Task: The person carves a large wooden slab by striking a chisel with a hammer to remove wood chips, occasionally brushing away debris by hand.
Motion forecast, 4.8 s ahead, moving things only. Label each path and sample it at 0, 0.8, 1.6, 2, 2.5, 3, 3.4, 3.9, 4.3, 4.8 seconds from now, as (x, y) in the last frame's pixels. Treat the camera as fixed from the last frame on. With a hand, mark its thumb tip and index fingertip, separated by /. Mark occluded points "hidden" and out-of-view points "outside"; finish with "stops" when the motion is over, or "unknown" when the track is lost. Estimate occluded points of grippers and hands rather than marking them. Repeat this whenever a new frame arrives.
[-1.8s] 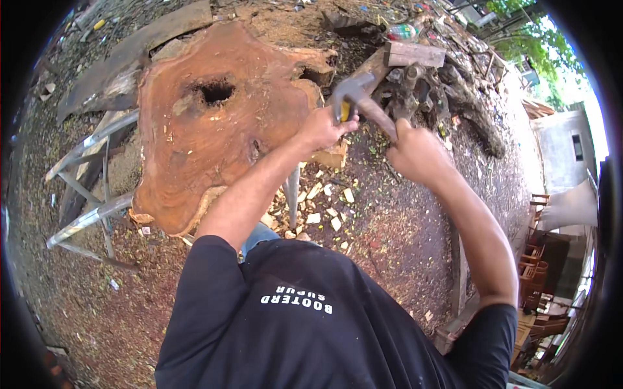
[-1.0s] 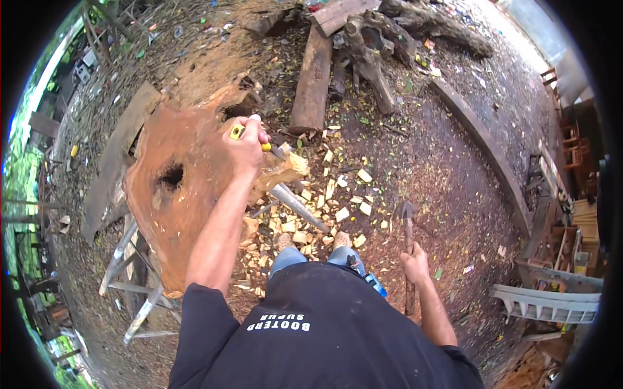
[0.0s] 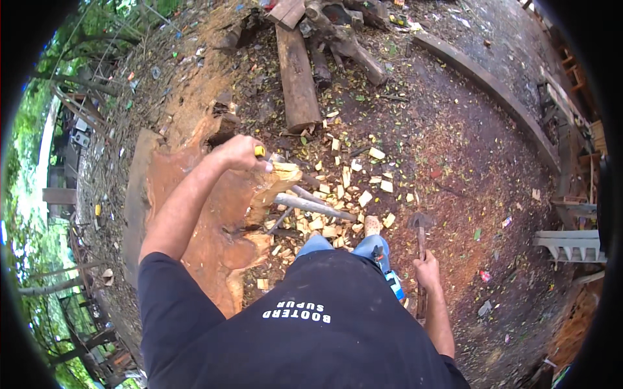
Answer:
claw hammer with wooden handle: (422, 255) (409, 258) (405, 250) (404, 239) (398, 214) (55, 126) (196, 126) (251, 131) (231, 129) (136, 16)
chisel with yellow and black handle: (259, 152) (275, 147) (226, 151) (224, 174) (235, 170) (245, 157) (250, 155) (251, 150) (264, 143) (259, 147)
left hand: (271, 165)/(263, 153) (278, 155)/(269, 143) (225, 113)/(231, 122) (209, 144)/(218, 149) (235, 145)/(236, 152) (248, 137)/(250, 147) (255, 134)/(256, 146) (253, 134)/(259, 140) (267, 131)/(276, 140) (268, 133)/(279, 139)
right hand: (416, 258)/(419, 258) (404, 261)/(407, 257) (401, 255)/(406, 250) (399, 247)/(404, 240) (395, 225)/(397, 214) (101, 157)/(98, 121) (213, 138)/(213, 117) (261, 147)/(264, 126) (240, 137)/(241, 115) (171, 82)/(173, 47)

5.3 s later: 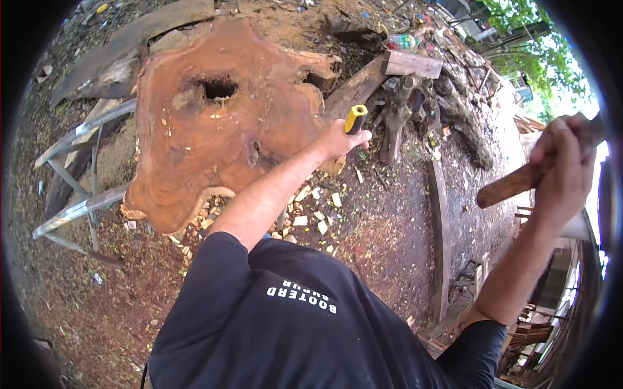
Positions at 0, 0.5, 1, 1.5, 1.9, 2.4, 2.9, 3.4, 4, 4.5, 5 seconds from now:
claw hammer with wooden handle: (550, 163) (434, 174) (386, 241) (358, 226) (364, 238) (393, 213) (411, 135) (481, 141) (433, 188) (394, 252) (394, 242)
chisel with yellow and black handle: (349, 130) (358, 197) (313, 205) (306, 136) (323, 125) (334, 123) (342, 123) (342, 125) (331, 151) (342, 197) (330, 114)
left hand: (362, 132)/(355, 140) (375, 201)/(364, 197) (317, 207)/(319, 203) (330, 126)/(321, 126) (345, 127)/(334, 123) (346, 136)/(346, 133) (349, 136)/(354, 136) (351, 138)/(356, 137) (338, 162)/(330, 156) (356, 203)/(354, 194) (355, 107)/(347, 107)
right hand: (525, 109)/(527, 103) (427, 186)/(430, 183) (376, 241)/(378, 237) (353, 233)/(352, 226) (356, 243)/(357, 238) (384, 226)/(386, 220) (419, 151)/(425, 141) (451, 144)/(458, 129) (422, 197)/(425, 191) (386, 253)/(384, 247) (385, 244)/(387, 240)

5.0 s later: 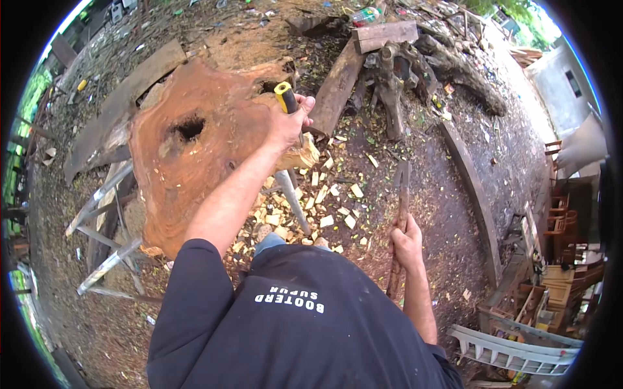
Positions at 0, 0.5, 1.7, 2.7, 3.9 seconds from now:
claw hammer with wooden handle: (402, 222) (417, 94) (404, 28) (428, 197) (407, 200)
chisel with yellow and black handle: (292, 111) (292, 106) (305, 106) (370, 195) (302, 109)
left hand: (312, 96)/(308, 99) (312, 93)/(308, 99) (323, 95)/(321, 106) (378, 193)/(376, 188) (318, 104)/(317, 107)
right hand: (393, 226)/(394, 221) (409, 115)/(416, 106) (366, 14)/(371, 1) (414, 205)/(416, 198) (397, 208)/(399, 201)

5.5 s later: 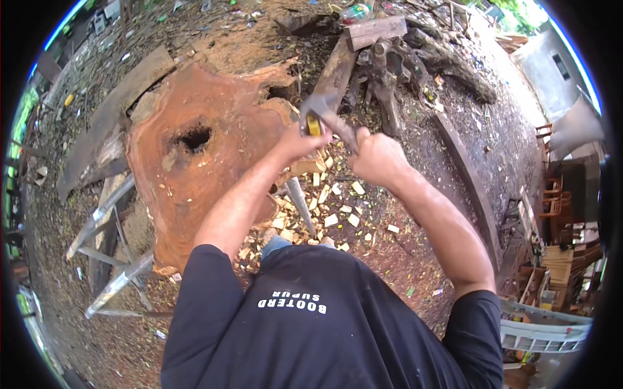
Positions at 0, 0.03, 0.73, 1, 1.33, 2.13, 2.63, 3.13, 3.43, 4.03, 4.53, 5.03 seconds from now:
claw hammer with wooden handle: (352, 142) (348, 145) (392, 244) (389, 253) (387, 247) (409, 160) (357, 131) (346, 131) (403, 65) (353, 141) (348, 153) (397, 223)
chisel with yellow and black handle: (313, 131) (310, 137) (302, 80) (308, 110) (302, 114) (303, 125) (305, 123) (309, 124) (304, 124) (309, 130) (303, 140) (362, 188)
left hand: (326, 133)/(320, 132) (325, 140)/(318, 137) (316, 71)/(310, 78) (320, 112)/(318, 108) (309, 117)/(311, 112) (314, 128)/(314, 128) (317, 129)/(320, 129) (317, 129)/(317, 128) (315, 129)/(314, 127) (319, 133)/(319, 131) (319, 142)/(319, 140) (357, 191)/(357, 184)
right hand: (358, 141)/(368, 133) (356, 152)/(365, 144) (388, 245)/(390, 245) (385, 253)/(386, 253) (382, 250)/(383, 247) (405, 175)/(413, 167) (365, 141)/(370, 128) (354, 143)/(361, 126) (372, 98)/(380, 87) (365, 141)/(373, 129) (355, 161)/(363, 149) (390, 223)/(391, 221)

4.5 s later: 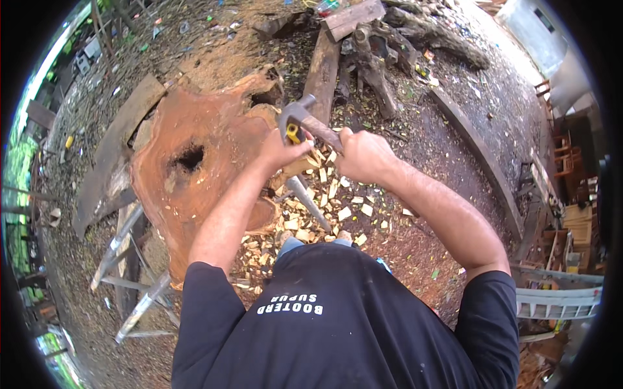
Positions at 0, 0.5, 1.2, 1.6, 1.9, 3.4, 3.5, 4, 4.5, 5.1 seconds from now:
claw hammer with wooden handle: (338, 144) (405, 207) (405, 231) (408, 230) (415, 200) (374, 139) (363, 130) (391, 166) (410, 218) (410, 229)
chisel with yellow and black handle: (295, 138) (366, 177) (280, 122) (287, 126) (301, 128) (298, 132) (298, 131) (351, 176) (324, 169) (325, 173)
left hand: (311, 138)/(311, 136) (361, 180)/(361, 173) (290, 101)/(284, 116) (299, 113)/(294, 124) (320, 124)/(314, 128) (318, 127)/(314, 133) (318, 127)/(314, 134) (366, 177)/(357, 173) (328, 172)/(323, 156) (333, 177)/(324, 165)
right hand: (345, 151)/(353, 138) (398, 209)/(399, 207) (398, 232)/(399, 230) (402, 234)/(402, 229) (411, 211)/(413, 206) (365, 163)/(377, 150) (355, 157)/(366, 144) (383, 181)/(389, 171) (404, 222)/(403, 216) (403, 232)/(403, 226)

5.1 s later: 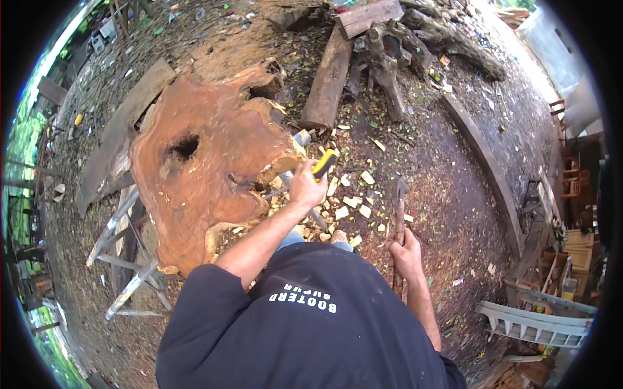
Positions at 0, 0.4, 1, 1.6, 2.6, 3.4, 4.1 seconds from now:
claw hammer with wooden handle: (399, 237) (395, 234) (381, 239) (370, 251) (357, 141) (320, 115) (320, 89)
chisel with yellow and black handle: (317, 171) (338, 153) (305, 119) (292, 118) (296, 119) (301, 125) (289, 124)
left hand: (325, 176)/(317, 163) (355, 158)/(347, 151) (323, 122)/(320, 119) (305, 120)/(305, 116) (302, 133)/(303, 126) (304, 138)/(304, 129) (300, 137)/(297, 131)
right hand: (392, 240)/(393, 234) (386, 237)/(389, 231) (372, 241)/(376, 239) (360, 252)/(363, 248) (344, 159)/(364, 152) (307, 127)/(330, 111) (313, 117)/(331, 103)

